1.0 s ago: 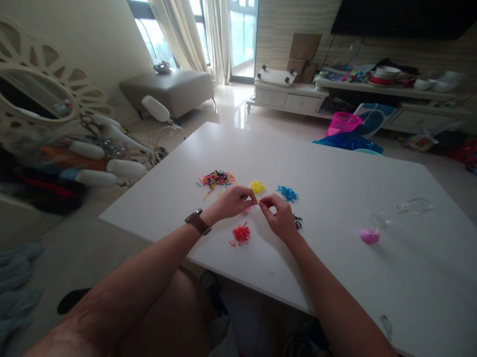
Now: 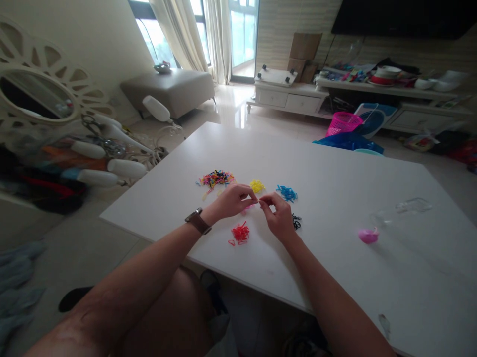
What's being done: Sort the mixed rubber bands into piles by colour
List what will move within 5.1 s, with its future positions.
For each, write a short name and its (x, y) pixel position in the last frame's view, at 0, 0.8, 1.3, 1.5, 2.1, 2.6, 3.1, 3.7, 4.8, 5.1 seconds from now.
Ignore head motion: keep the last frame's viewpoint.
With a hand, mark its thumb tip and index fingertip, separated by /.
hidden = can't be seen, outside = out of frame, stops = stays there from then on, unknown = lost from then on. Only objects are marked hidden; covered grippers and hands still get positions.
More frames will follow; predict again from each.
yellow rubber band: (258, 200) (258, 200) (253, 191) (252, 184) hidden hidden hidden hidden hidden hidden
left hand: (259, 201)/(255, 204) (258, 199)/(254, 202) (252, 190)/(251, 192) (251, 185)/(251, 185) (250, 182)/(262, 186) (260, 199)/(268, 195) (261, 195)/(261, 196) (263, 201)/(263, 198) (260, 199)/(260, 199) (259, 198)/(260, 200)
right hand: (262, 201)/(260, 203) (261, 201)/(259, 201) (265, 198)/(265, 196) (268, 197)/(267, 197) (266, 199)/(265, 200) (261, 201)/(260, 204) (266, 196)/(266, 197) stops

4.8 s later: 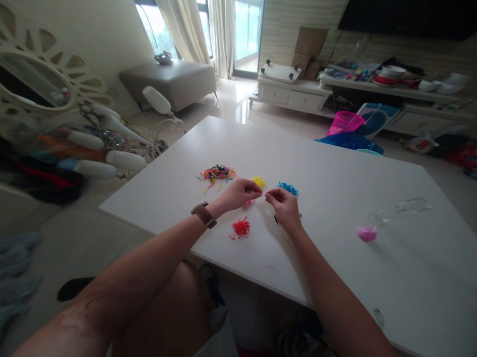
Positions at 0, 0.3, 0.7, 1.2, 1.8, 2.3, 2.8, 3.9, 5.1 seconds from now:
pink rubber band: (264, 193) (264, 194) (265, 193) (260, 194) (246, 197) hidden hidden hidden hidden
blue rubber band: hidden hidden hidden hidden hidden (256, 198) (262, 197) (261, 195) (294, 186)
left hand: (261, 195)/(261, 195) (261, 194)/(262, 196) (261, 193)/(262, 195) (256, 192)/(257, 193) (248, 196)/(248, 194) (258, 186)/(265, 191) (261, 191)/(262, 191) (253, 192)/(254, 195) (213, 181)/(211, 181)
right hand: (264, 194)/(266, 196) (265, 194)/(267, 196) (269, 193)/(269, 196) (271, 193)/(271, 195) (268, 192)/(270, 194) (259, 201)/(257, 198) (264, 198)/(263, 198) (270, 197)/(268, 198) (296, 185)/(295, 186)

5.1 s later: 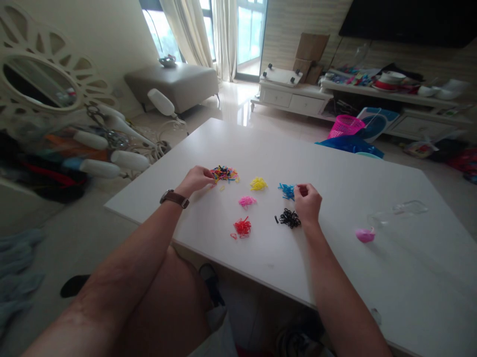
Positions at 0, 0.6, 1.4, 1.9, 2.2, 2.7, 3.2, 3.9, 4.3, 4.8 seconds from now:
black rubber band: hidden hidden hidden hidden hidden (226, 179) (248, 189) (263, 199) stops
left hand: (215, 182)/(213, 181) (216, 186)/(213, 185) (219, 180)/(218, 178) (218, 180)/(218, 179) (221, 179)/(220, 179) (226, 181)/(222, 179) (246, 192)/(246, 192) (260, 201)/(261, 202) (260, 197)/(260, 199) (256, 196)/(260, 199)
right hand: (296, 186)/(295, 188) (294, 188)/(293, 189) (288, 190)/(286, 191) (286, 191)/(283, 192) (284, 191)/(282, 192) (283, 192)/(281, 193) (270, 197)/(269, 197) (267, 199)/(264, 203) stops

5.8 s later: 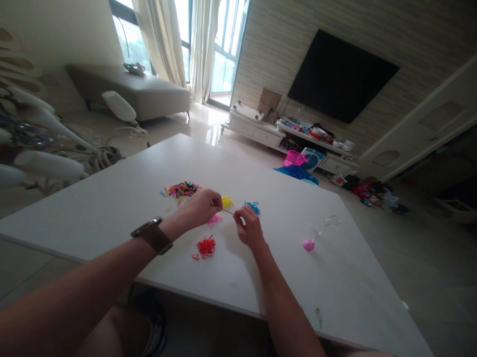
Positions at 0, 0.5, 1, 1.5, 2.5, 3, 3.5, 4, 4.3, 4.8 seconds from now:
black rubber band: (228, 211) (230, 212) (255, 204) (249, 214) hidden hidden hidden hidden hidden hidden
yellow rubber band: hidden hidden (235, 203) (243, 210) (234, 215) (237, 215) (233, 208) (224, 198) (222, 199) hidden
left hand: (218, 208)/(221, 212) (220, 208)/(223, 212) (231, 202)/(235, 200) (238, 210)/(242, 210) (230, 215)/(235, 214) (233, 214)/(232, 217) (230, 207)/(231, 211) (222, 198)/(224, 200) (220, 199)/(221, 199) (198, 190)/(199, 186)
right hand: (238, 215)/(236, 220) (239, 215)/(238, 221) (257, 206)/(256, 207) (252, 214)/(251, 216) (236, 220)/(236, 219) (241, 216)/(240, 219) (252, 209)/(252, 213) (259, 204)/(258, 206) (256, 205)/(255, 208) (254, 206)/(252, 209)

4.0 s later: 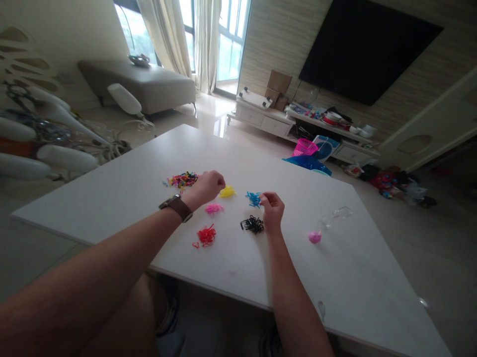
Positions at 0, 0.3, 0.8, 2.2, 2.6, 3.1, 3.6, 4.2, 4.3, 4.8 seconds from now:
left hand: (223, 188)/(225, 191) (221, 189)/(223, 189) (199, 180)/(200, 176) (180, 185)/(180, 183) (178, 192)/(178, 191) (185, 188)/(181, 184) (186, 189)/(183, 190) stops
right hand: (261, 194)/(260, 197) (258, 195)/(257, 198) (256, 196)/(255, 199) (254, 197)/(253, 200) (253, 197)/(252, 201) (252, 198)/(251, 201) (248, 200)/(248, 205) (244, 203)/(244, 208) stops

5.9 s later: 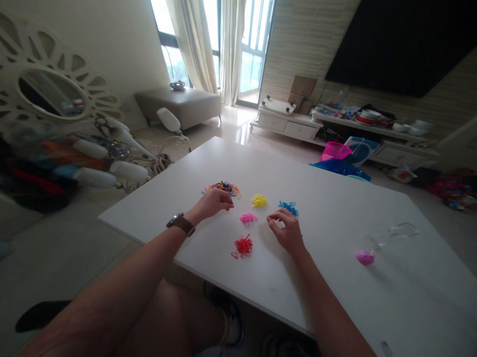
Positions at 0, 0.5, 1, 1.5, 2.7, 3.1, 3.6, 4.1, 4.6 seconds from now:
pink rubber band: (233, 207) (258, 223) (261, 220) (255, 207) (262, 216) (261, 216) (254, 212) (252, 209) hidden
left hand: (234, 207)/(232, 208) (257, 224)/(257, 226) (262, 220)/(257, 222) (260, 198)/(257, 201) (259, 215)/(261, 217) (259, 214)/(258, 217) (254, 210)/(253, 213) (248, 208)/(249, 210) (246, 213)/(249, 212)
right hand: (269, 218)/(268, 222) (260, 223)/(257, 223) (263, 221)/(262, 222) (270, 218)/(268, 221) (267, 218)/(264, 221) (267, 218)/(265, 222) (273, 215)/(271, 220) (272, 217)/(269, 220) (269, 219)/(266, 221)

